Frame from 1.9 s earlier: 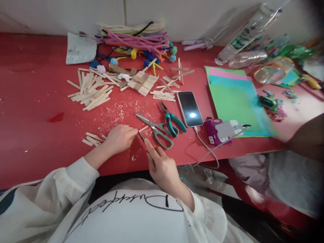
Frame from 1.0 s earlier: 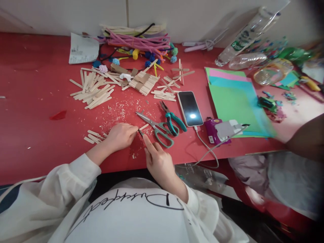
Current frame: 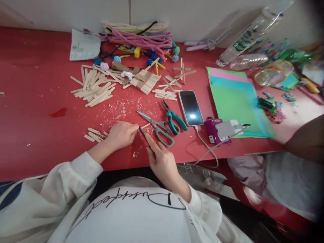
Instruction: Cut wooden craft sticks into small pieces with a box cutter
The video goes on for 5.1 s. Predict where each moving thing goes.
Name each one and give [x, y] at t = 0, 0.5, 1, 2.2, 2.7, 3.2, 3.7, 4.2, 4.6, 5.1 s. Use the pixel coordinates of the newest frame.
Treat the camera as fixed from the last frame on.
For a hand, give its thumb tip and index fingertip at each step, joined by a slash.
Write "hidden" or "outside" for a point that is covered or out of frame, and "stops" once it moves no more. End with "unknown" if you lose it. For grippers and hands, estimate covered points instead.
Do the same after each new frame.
green box cutter: [147, 139] [148, 140] [156, 140] [136, 125] [136, 127] [136, 127] [133, 126] [147, 123] [145, 126] [148, 125]
wooden craft stick: [143, 127] [143, 126] [137, 126] [130, 95] [135, 104] [141, 107] [121, 91] [127, 98] [126, 102] [134, 119]
left hand: [136, 130]/[134, 134] [136, 130]/[133, 135] [135, 128]/[131, 134] [124, 98]/[125, 106] [129, 106]/[127, 106] [138, 113]/[136, 118] [121, 96]/[125, 103] [129, 104]/[129, 108] [130, 108]/[129, 110] [135, 123]/[134, 121]
right hand: [151, 149]/[146, 135] [151, 151]/[146, 137] [156, 147]/[154, 131] [135, 130]/[132, 120] [139, 113]/[137, 109] [140, 107]/[136, 114] [133, 132]/[130, 116] [145, 130]/[145, 113] [143, 132]/[142, 113] [147, 132]/[145, 114]

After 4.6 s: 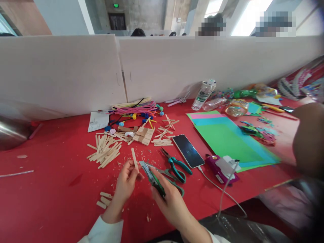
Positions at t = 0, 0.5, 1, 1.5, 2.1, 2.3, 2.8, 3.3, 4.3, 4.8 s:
green box cutter: [154, 181] [157, 179] [165, 189] [162, 192] [161, 195] [161, 195] [155, 189] [167, 194] [156, 187] [164, 189]
wooden craft stick: [135, 161] [144, 173] [143, 174] [145, 180] stops
left hand: [140, 166]/[138, 167] [145, 178]/[144, 176] [138, 189]/[147, 177] [138, 198]/[147, 184] [139, 199]/[151, 186] [140, 199]/[152, 185] [138, 201]/[154, 187] [141, 201]/[153, 190] stops
right hand: [154, 188]/[149, 168] [157, 187]/[153, 169] [166, 195]/[159, 177] [164, 196]/[157, 179] [166, 200]/[156, 183] [167, 200]/[155, 184] [170, 207]/[154, 185] [162, 193]/[156, 184] [167, 198]/[155, 181] [164, 191]/[153, 190]

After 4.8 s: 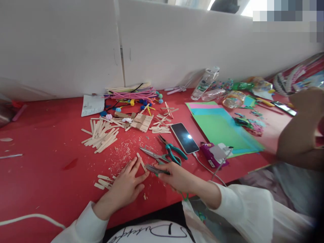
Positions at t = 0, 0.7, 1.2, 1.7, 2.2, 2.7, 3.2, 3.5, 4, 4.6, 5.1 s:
green box cutter: [160, 172] [156, 176] [153, 171] [150, 168] [147, 162] [156, 166] [162, 175] [153, 174] [149, 168] [145, 165] [160, 171]
right hand: [161, 173]/[150, 173] [161, 180]/[152, 166] [161, 180]/[151, 166] [163, 180]/[153, 166] [168, 175]/[151, 166] [159, 171]/[149, 164] [160, 174]/[151, 164] [163, 180]/[151, 166] [167, 180]/[152, 167] [161, 177]/[148, 168] [159, 173]/[148, 171]

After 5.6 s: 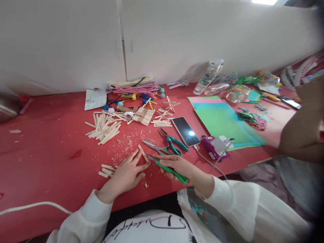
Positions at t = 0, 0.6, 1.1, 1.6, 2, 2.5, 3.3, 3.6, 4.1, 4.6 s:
green box cutter: [169, 170] [164, 158] [157, 149] [144, 152] [142, 148] stops
wooden craft stick: [144, 154] [146, 157] [144, 155] [140, 148] [141, 149] [142, 148] [144, 148] [141, 143] [138, 146] [140, 146]
left hand: [141, 172]/[151, 163] [142, 155]/[143, 156] [139, 148]/[139, 153] [135, 143]/[136, 148] [139, 146]/[140, 151] [138, 146]/[140, 151] [140, 147]/[141, 152] [139, 145]/[138, 153] [138, 144]/[140, 153] [139, 147]/[137, 156]
right hand: [159, 160]/[154, 157] [161, 163]/[161, 149] [155, 155]/[153, 143] [144, 156]/[139, 142] [143, 151]/[140, 151] [141, 150]/[140, 152] [143, 149]/[141, 150] [148, 148]/[145, 147] [144, 150]/[143, 149] [145, 153]/[142, 156]

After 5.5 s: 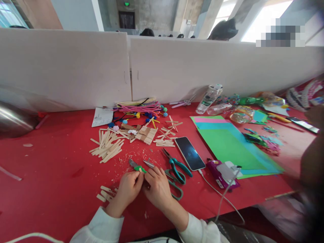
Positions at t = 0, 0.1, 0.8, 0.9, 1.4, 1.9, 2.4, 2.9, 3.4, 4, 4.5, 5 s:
green box cutter: [142, 171] [142, 171] [142, 171] [145, 175] [149, 172] [157, 177] [159, 184] [156, 190] [155, 191] [148, 181] [159, 190] [154, 189]
wooden craft stick: [142, 171] [142, 170] [140, 174] [137, 174] [136, 179] [139, 178] [141, 179] [141, 177] stops
left hand: [142, 172]/[139, 184] [142, 172]/[138, 183] [140, 169]/[137, 177] [138, 168]/[135, 174] [130, 172]/[131, 175] [138, 189]/[142, 178] [140, 185]/[140, 171] [138, 207]/[147, 185] [139, 207]/[146, 186] stops
right hand: [146, 180]/[143, 183] [147, 180]/[145, 185] [145, 177]/[144, 180] [145, 180]/[144, 174] [157, 177]/[150, 167] [159, 183]/[157, 172] [164, 189]/[156, 176] [165, 197]/[155, 184] [164, 199]/[154, 185] [162, 203]/[150, 183] [161, 187]/[157, 182] [163, 195]/[155, 183]

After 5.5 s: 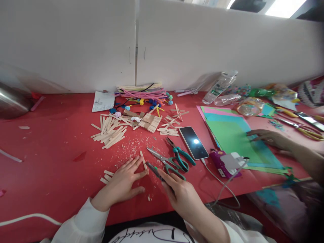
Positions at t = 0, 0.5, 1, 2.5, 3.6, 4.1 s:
green box cutter: [159, 175] [153, 167] [162, 173] [159, 178] [162, 176] [163, 177]
left hand: [142, 189]/[150, 171] [143, 191]/[150, 173] [143, 190]/[149, 172] [143, 159]/[143, 165] [142, 159]/[140, 166] [145, 189]/[151, 171]
right hand: [167, 183]/[158, 171] [169, 187]/[154, 168] [163, 175]/[155, 167] [167, 186]/[158, 174] [170, 184]/[162, 172] [169, 183]/[161, 170]

